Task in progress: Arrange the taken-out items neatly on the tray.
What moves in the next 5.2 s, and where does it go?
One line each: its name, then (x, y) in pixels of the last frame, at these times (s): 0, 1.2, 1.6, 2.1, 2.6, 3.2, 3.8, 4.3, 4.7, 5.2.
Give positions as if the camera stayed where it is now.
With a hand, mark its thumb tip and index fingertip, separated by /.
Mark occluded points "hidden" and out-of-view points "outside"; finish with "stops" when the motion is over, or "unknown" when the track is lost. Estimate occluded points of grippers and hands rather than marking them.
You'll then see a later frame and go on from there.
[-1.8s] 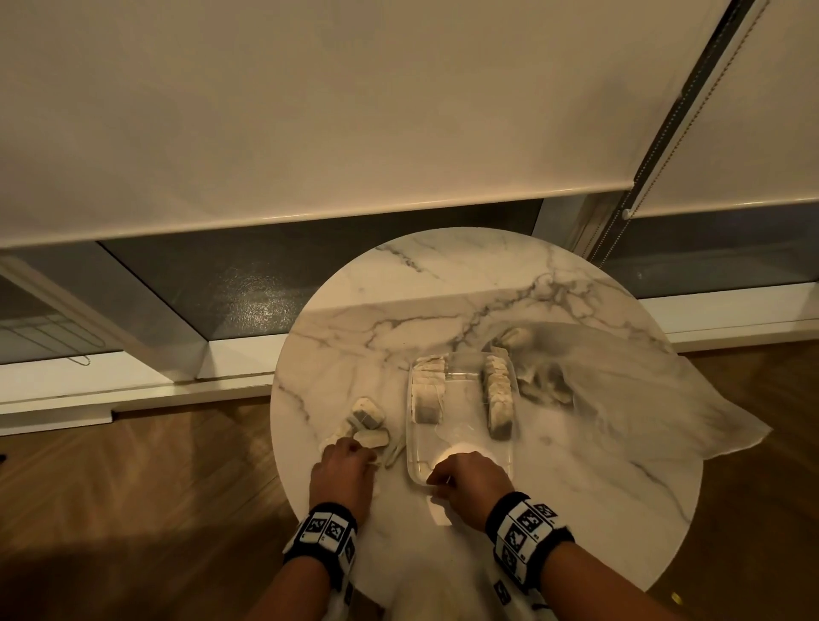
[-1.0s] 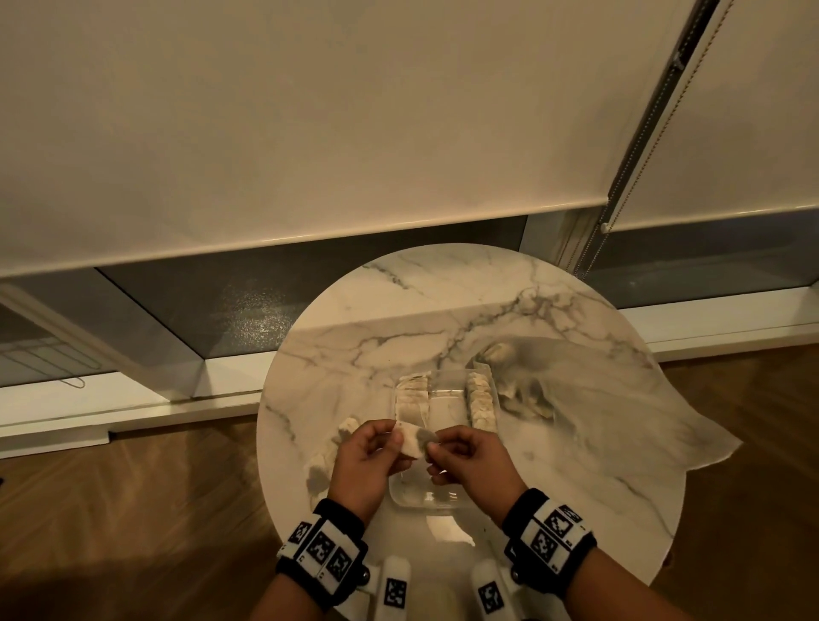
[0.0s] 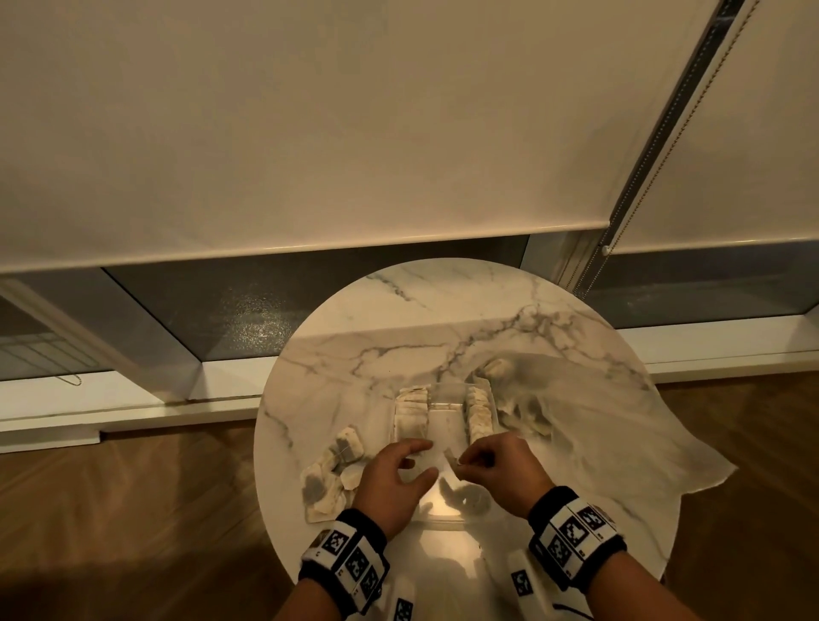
small white tea bag: (453, 464) (448, 483) (429, 489) (444, 476) (482, 464) (480, 460) (480, 469) stops
left hand: (436, 469)/(433, 444) (406, 476)/(409, 465) (431, 480)/(431, 480) (445, 472)/(441, 468) (479, 465)/(477, 469) (481, 465)/(469, 450) (460, 444)/(455, 424) (468, 423)/(469, 396) (448, 417)/(460, 404) (356, 506)/(352, 483)
right hand: (452, 472)/(457, 468) (456, 470)/(458, 470) (439, 477)/(437, 480) (482, 456)/(484, 446) (494, 476)/(496, 463) (488, 480)/(491, 465) stops

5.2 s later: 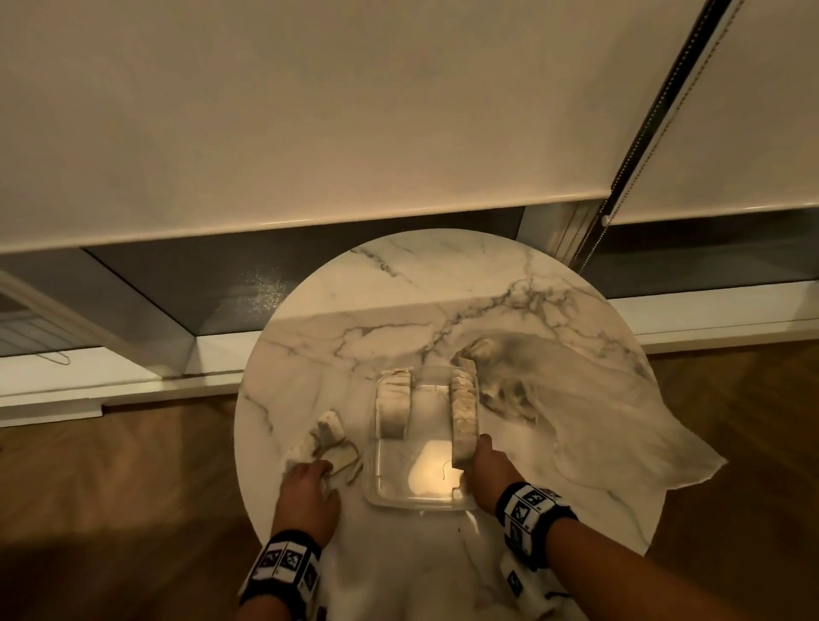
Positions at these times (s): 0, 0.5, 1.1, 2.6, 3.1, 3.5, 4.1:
small white tea bag: hidden hidden hidden (424, 448) (431, 446) (440, 449) (441, 454)
left hand: (334, 492)/(330, 468) (361, 473)/(353, 448) (359, 467)/(359, 459) (420, 441)/(424, 442) (415, 448)/(417, 432) (436, 463)/(437, 450) (438, 458)/(436, 456)
right hand: (469, 469)/(473, 452) (461, 465)/(473, 450) (462, 462)/(473, 449) (423, 446)/(422, 446) (438, 450)/(438, 450) (449, 448)/(449, 447) (470, 456)/(491, 429)

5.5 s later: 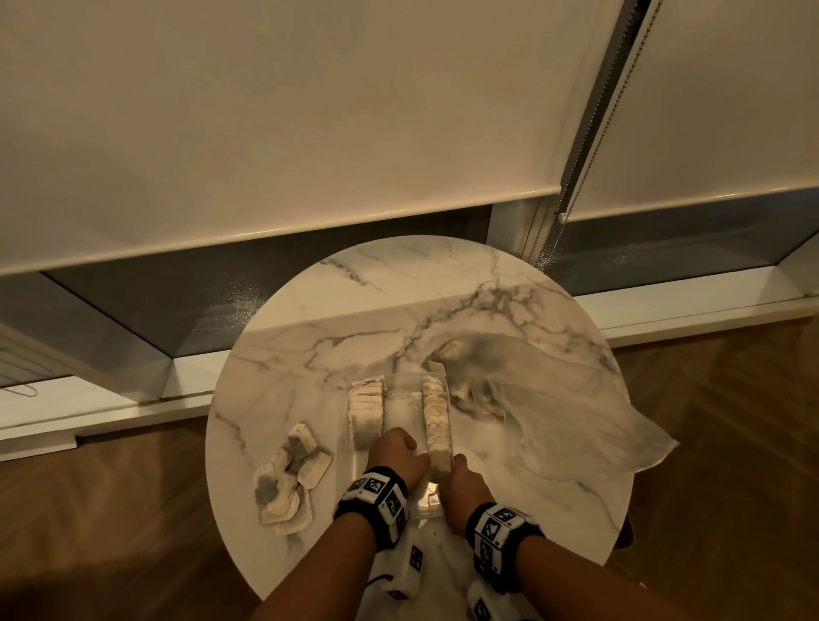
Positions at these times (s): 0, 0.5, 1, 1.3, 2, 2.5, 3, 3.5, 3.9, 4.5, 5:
small white tea bag: hidden hidden (277, 485) (276, 483) (339, 452) (422, 468) (436, 456) (435, 460) (434, 462) (434, 464) (434, 471)
left hand: (428, 453)/(415, 445) (321, 469)/(318, 474) (288, 510)/(275, 492) (276, 500)/(275, 491) (327, 443)/(335, 442) (420, 460)/(428, 461) (435, 452)/(438, 443) (434, 466)/(427, 449) (434, 461)/(423, 456) (433, 467)/(422, 456) (370, 450)/(366, 452)

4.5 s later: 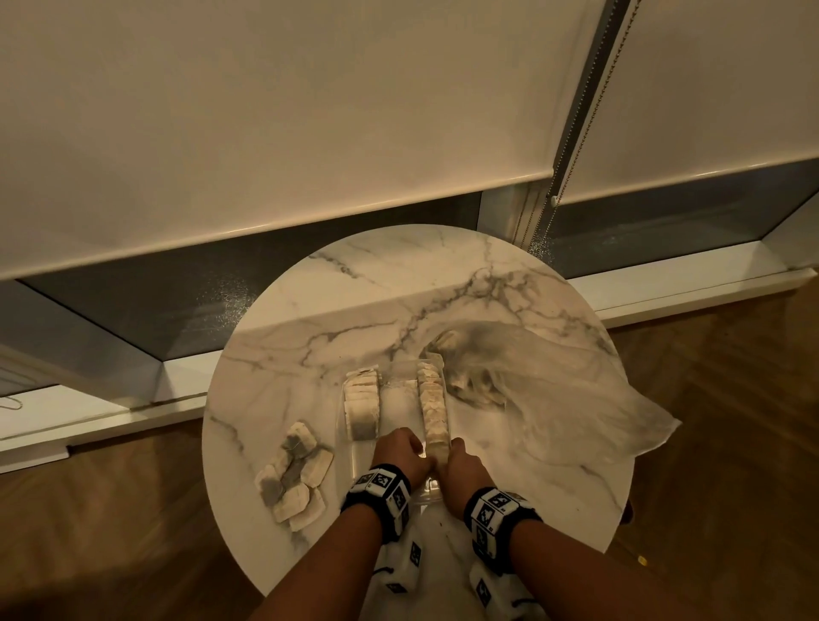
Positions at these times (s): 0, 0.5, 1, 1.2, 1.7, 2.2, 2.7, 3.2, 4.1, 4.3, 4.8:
small white tea bag: (292, 502) (292, 502) (298, 499) (300, 497) (301, 497) (285, 487) (318, 466) (352, 454) (432, 451) (431, 459) (437, 457)
left hand: (436, 459)/(424, 449) (371, 446)/(368, 448) (306, 504)/(299, 494) (305, 501)/(300, 486) (313, 500)/(304, 477) (293, 484)/(292, 487) (308, 454)/(316, 450) (351, 453)/(348, 448) (420, 453)/(423, 453) (418, 457)/(421, 460) (431, 460)/(429, 456)

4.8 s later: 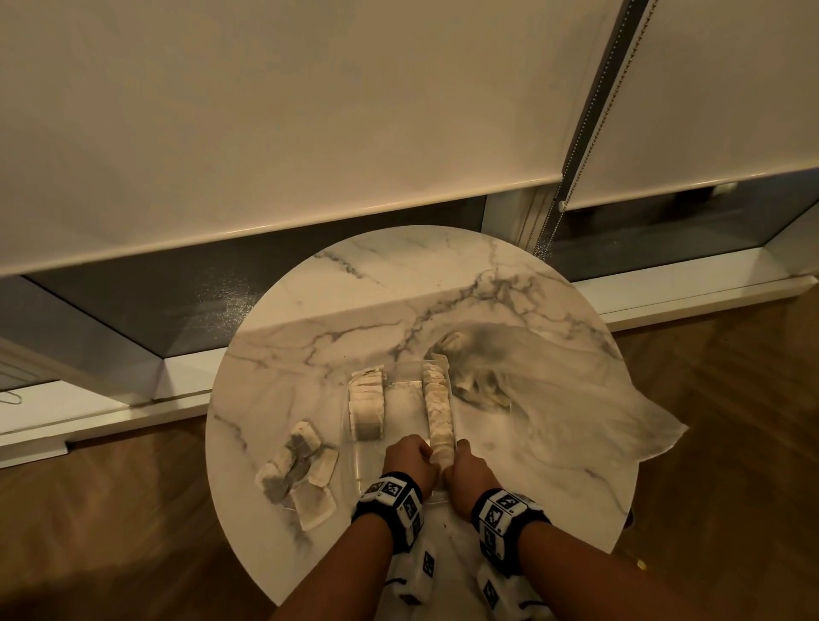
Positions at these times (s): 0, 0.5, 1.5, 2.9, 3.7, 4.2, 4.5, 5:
small white tea bag: (322, 466) (322, 466) (322, 466) (319, 459) (364, 443) (435, 471) stops
left hand: (436, 461)/(434, 457) (440, 463)/(434, 468) (446, 470)/(434, 469) (323, 461)/(318, 457) (359, 437)/(352, 428) (433, 475)/(436, 456) (448, 474)/(450, 459) (441, 476)/(426, 456)
right hand: (445, 462)/(453, 456) (440, 465)/(453, 458) (440, 465)/(453, 457) (441, 479)/(453, 460) (442, 475)/(454, 461) (448, 470)/(455, 447) (436, 463)/(450, 441) (441, 472)/(455, 436)

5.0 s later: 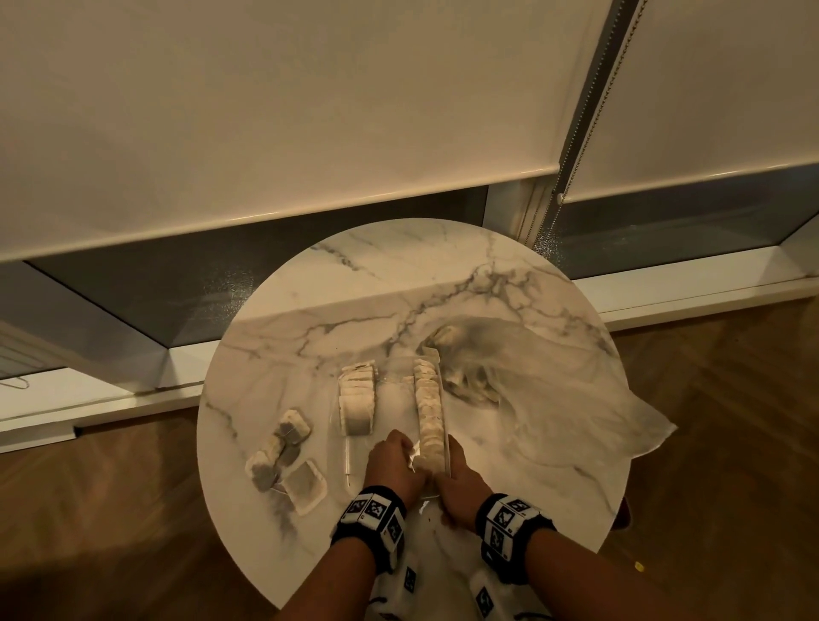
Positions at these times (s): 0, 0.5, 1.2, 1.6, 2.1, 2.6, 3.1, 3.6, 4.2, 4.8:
large square tea bag: (305, 487) (305, 487) (305, 487) (305, 487) (305, 487) (305, 487) (305, 487) (305, 490) (297, 485) (295, 455)
left hand: (427, 470)/(413, 449) (420, 463)/(416, 455) (427, 461)/(417, 458) (427, 461)/(417, 456) (418, 426)/(398, 391) (389, 422)/(398, 404) (297, 493)/(303, 469) (328, 507)/(320, 483) (314, 485)/(308, 497) (294, 435)/(306, 435)

